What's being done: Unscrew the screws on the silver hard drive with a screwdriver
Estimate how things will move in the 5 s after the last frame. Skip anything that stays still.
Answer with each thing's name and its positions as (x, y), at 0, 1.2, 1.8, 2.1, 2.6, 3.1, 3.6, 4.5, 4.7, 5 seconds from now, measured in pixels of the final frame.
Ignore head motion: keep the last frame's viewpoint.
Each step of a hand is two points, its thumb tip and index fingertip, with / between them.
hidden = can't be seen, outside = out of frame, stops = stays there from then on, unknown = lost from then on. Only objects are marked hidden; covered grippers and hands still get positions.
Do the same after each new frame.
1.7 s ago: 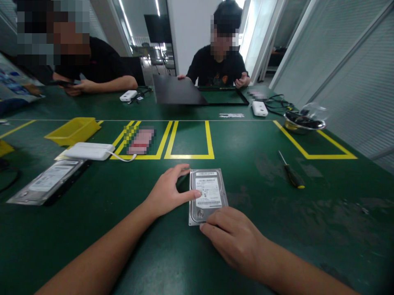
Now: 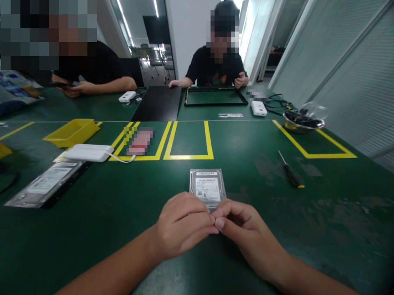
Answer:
left hand: (214, 226)/(215, 223) (199, 200)/(203, 201) (196, 185)/(197, 187) (192, 196)/(190, 200) (190, 223)/(191, 227) (188, 225)/(192, 228) stops
right hand: (214, 220)/(215, 227) (209, 225)/(205, 215) (208, 225)/(205, 215) (208, 225)/(205, 215) (208, 225)/(205, 217) (208, 225)/(205, 216) (208, 224)/(204, 215) (211, 222)/(207, 210) (248, 191)/(251, 183) (291, 185)/(298, 184)

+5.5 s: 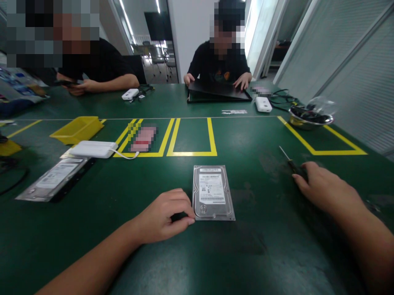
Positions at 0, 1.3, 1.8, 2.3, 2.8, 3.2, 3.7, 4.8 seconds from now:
black and yellow screwdriver: (294, 167) hidden (229, 148) (204, 187) (197, 192) (196, 193) (195, 195) (183, 208)
left hand: (192, 220)/(196, 222) (192, 218)/(196, 221) (191, 219)/(194, 221) (191, 219)/(194, 219) (192, 218)/(193, 218) (192, 218)/(192, 218) (191, 219)/(190, 218) (188, 218)/(189, 216)

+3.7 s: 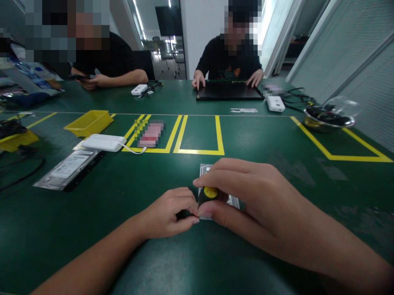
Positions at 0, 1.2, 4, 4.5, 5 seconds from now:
black and yellow screwdriver: (206, 196) (194, 209) (185, 217) (186, 215) (190, 209)
right hand: (204, 206)/(195, 194) (200, 220)/(206, 229) (199, 222)/(168, 216) (190, 228)/(171, 210) (202, 214)/(178, 216)

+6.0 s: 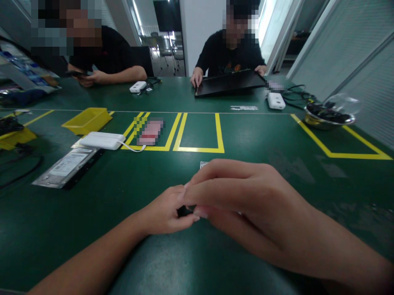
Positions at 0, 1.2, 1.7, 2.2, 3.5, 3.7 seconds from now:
black and yellow screwdriver: (188, 208) hidden hidden (193, 207) (192, 196) hidden
right hand: (206, 208)/(184, 213) (199, 215)/(187, 218) (204, 210)/(186, 218) (197, 213)/(189, 215) (205, 210)/(190, 221) (211, 209)/(183, 221)

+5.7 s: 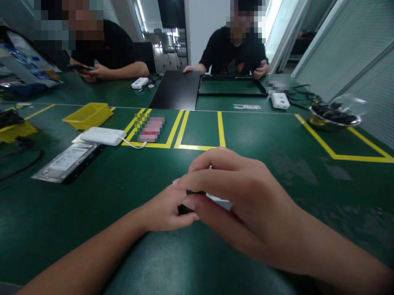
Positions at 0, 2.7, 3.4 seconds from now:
black and yellow screwdriver: (196, 194) (318, 177) (312, 172)
right hand: (194, 202)/(180, 199) (310, 188)/(315, 167) (309, 189)/(306, 177)

